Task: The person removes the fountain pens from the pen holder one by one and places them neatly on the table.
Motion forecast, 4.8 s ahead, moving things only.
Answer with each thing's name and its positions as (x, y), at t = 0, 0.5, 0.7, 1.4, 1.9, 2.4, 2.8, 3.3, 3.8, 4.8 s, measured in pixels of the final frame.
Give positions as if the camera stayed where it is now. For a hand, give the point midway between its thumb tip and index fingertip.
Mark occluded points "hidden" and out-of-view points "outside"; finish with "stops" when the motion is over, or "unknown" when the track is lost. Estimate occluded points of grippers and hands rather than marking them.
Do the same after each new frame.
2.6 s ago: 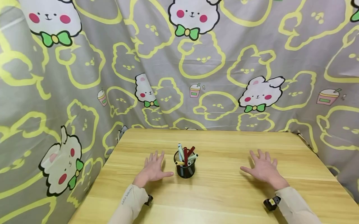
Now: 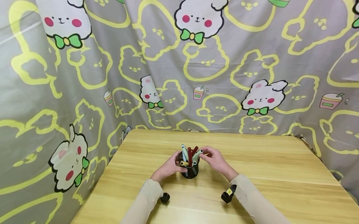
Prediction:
pale green fountain pen: (196, 156) (198, 153) (199, 152) (204, 144) (214, 140) (222, 147) (224, 153) (226, 160) (223, 164) (220, 167)
right hand: (199, 154) (203, 149) (205, 147) (213, 138) (224, 132) (230, 134) (229, 140) (227, 146) (223, 149) (219, 155)

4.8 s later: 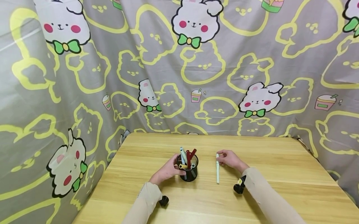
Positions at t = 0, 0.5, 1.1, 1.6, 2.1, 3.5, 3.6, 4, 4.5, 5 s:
pale green fountain pen: (218, 169) (216, 172) (221, 171) (225, 178) stops
right hand: (217, 157) (216, 160) (219, 161) (219, 162) (214, 157) (193, 167) (193, 167) (192, 167) (192, 166) (195, 161)

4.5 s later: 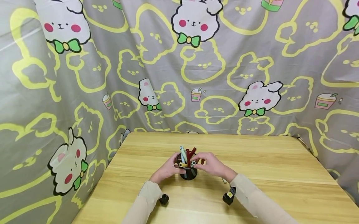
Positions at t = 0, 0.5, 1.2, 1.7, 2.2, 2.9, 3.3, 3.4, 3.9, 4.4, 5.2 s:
pale green fountain pen: (193, 164) (194, 162) (197, 157) (199, 152) (205, 148) (215, 148) (221, 152) (223, 153) (227, 160) (226, 165) (223, 167)
right hand: (192, 165) (195, 160) (200, 149) (205, 142) (211, 136) (219, 133) (223, 136) (224, 138) (226, 145) (226, 151) (223, 154)

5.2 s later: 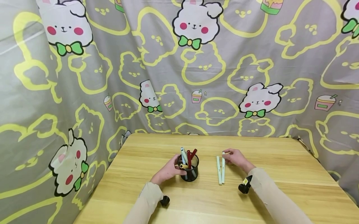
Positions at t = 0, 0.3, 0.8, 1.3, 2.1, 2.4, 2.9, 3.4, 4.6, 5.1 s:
right hand: (224, 155) (224, 156) (223, 156) (223, 156) (223, 157) (223, 158) (219, 151) (210, 151) (205, 152) (203, 151)

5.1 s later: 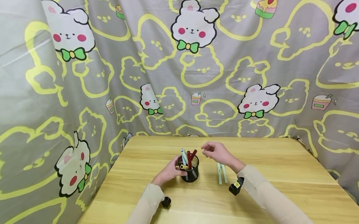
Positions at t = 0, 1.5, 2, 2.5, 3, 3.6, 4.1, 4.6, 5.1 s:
dark red fountain pen: (190, 162) (190, 162) (190, 162) (189, 163) (190, 161) (193, 155) (196, 148) (204, 147) (210, 149)
right hand: (202, 151) (188, 153) (188, 155) (187, 156) (189, 154) (195, 145) (202, 137) (210, 135) (216, 135)

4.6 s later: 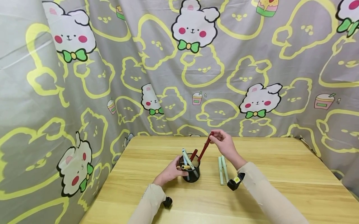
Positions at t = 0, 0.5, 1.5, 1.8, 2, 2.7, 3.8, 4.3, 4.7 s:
dark red fountain pen: (205, 147) (211, 149) (225, 157) (232, 164) (233, 167) (231, 171) stops
right hand: (211, 135) (217, 135) (227, 142) (229, 149) (231, 152) (229, 158) stops

